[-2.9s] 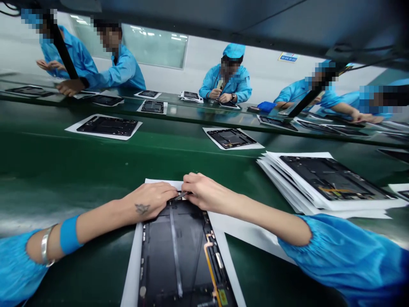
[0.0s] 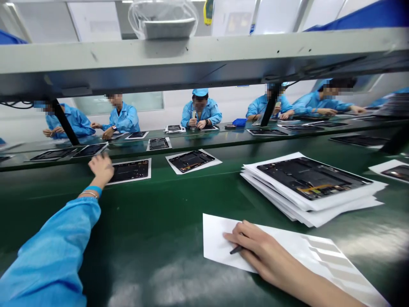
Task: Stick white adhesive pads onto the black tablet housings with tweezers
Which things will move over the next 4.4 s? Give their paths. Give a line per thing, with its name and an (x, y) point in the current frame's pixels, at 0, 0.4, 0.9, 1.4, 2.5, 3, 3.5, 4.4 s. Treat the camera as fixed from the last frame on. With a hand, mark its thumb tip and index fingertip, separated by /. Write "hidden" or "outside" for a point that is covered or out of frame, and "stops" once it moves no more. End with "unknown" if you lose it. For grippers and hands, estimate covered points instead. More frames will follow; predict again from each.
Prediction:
black tweezers: (237, 249) (236, 250) (334, 216) outside (356, 257) (359, 256) (397, 233) (190, 206)
black tablet housing on paper: (192, 160) (191, 159) hidden hidden (183, 301) stops
white pad backing sheet: (291, 256) (291, 256) (291, 256) (291, 256) (291, 256) (291, 256) (255, 236) (244, 232)
white adhesive pad: hidden hidden hidden hidden (318, 265) (320, 269) (329, 240) (185, 232)
left hand: (134, 166)/(134, 160) (176, 172)/(177, 167) unknown
right hand: (242, 246)/(226, 245) (241, 248)/(224, 243) (328, 205)/(286, 196) outside (338, 248)/(339, 265) (335, 247)/(341, 264) (373, 225)/(353, 224) (181, 206)/(193, 218)

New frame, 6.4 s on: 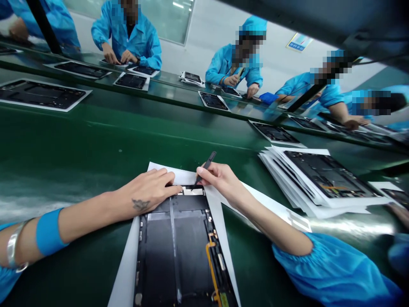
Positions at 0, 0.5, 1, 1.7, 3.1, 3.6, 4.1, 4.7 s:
black tweezers: (205, 168) (203, 179) (201, 185) (222, 177) (184, 189) (181, 193) (196, 204) (198, 198)
left hand: (169, 188)/(179, 190) (171, 191)/(176, 190) (170, 190)/(174, 191) (169, 190)/(183, 191) (167, 190)/(179, 190) (163, 193)/(176, 193) stops
right hand: (195, 167)/(200, 178) (193, 180)/(190, 187) (193, 186)/(188, 188) (214, 173)/(211, 182) (190, 187)/(189, 194) (193, 188)/(189, 193) (200, 200)/(187, 197) (196, 192)/(186, 193)

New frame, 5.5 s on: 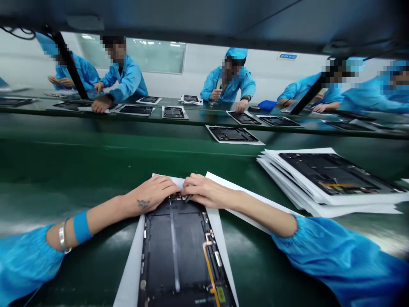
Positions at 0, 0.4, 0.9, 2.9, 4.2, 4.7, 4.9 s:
black tweezers: (188, 199) (225, 187) (241, 212) (395, 248) (367, 240) outside (276, 185)
black tablet housing on paper: (181, 254) (181, 242) hidden (110, 135) stops
black tablet housing on paper: (233, 134) (233, 134) (233, 134) (233, 134) (233, 134) (233, 134) (179, 242)
white adhesive pad: hidden hidden hidden hidden (325, 242) (333, 214) (239, 201)
left hand: (168, 194)/(180, 192) (173, 187)/(170, 188) unknown
right hand: (186, 197)/(183, 202) (221, 188)/(212, 190) (249, 210)/(232, 206) (389, 242)/(359, 237) (358, 230)/(344, 240) (400, 198)/(357, 198) (272, 182)/(255, 187)

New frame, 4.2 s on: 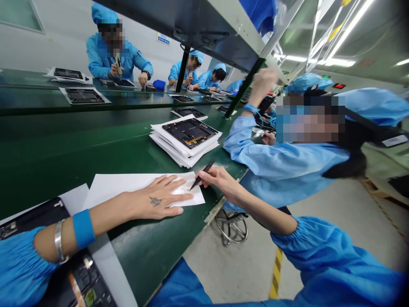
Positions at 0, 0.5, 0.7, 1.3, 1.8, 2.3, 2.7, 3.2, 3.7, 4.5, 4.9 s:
black tweezers: (203, 175) (205, 152) (130, 171) (66, 191) (63, 193) (63, 193) (70, 191) (59, 211) (58, 219) (86, 193) (96, 190)
black tablet housing on paper: (54, 269) (54, 269) outside outside stops
white adhesive pad: (190, 188) (180, 171) (114, 199) (73, 223) (73, 222) (73, 223) (76, 222) (62, 229) (58, 232) (69, 226) (79, 222)
left hand: (180, 211)/(192, 199) (73, 188)/(82, 184) outside/(11, 233) (21, 251)/(46, 242) (20, 250)/(44, 245) (21, 249)/(45, 244) (23, 251)/(53, 236) (24, 250)/(50, 237) (23, 251)/(49, 238) (30, 251)/(53, 239) (29, 251)/(59, 233)
right hand: (197, 172)/(198, 180) (194, 148)/(186, 155) (116, 172)/(123, 178) (42, 195)/(75, 204) (41, 196)/(77, 205) (38, 198)/(74, 204) (47, 197)/(75, 204) (40, 221)/(51, 226) (43, 228)/(39, 234) (67, 201)/(79, 207) (79, 190)/(95, 198)

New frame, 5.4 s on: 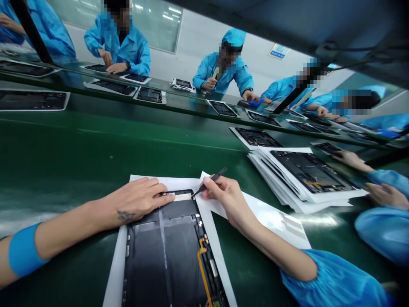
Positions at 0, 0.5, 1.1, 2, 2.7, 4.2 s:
black tweezers: (209, 182) (206, 222) (214, 186) (204, 227) (212, 225) (195, 203)
left hand: (159, 198)/(174, 197) (159, 199)/(173, 199) (159, 198)/(174, 199) (160, 200)/(174, 200) (158, 199)/(173, 198) (153, 204)/(167, 201)
right hand: (204, 176)/(201, 188) (197, 220)/(189, 212) (207, 183)/(204, 193) (195, 220)/(190, 215) (202, 220)/(193, 211) (192, 199)/(182, 199)

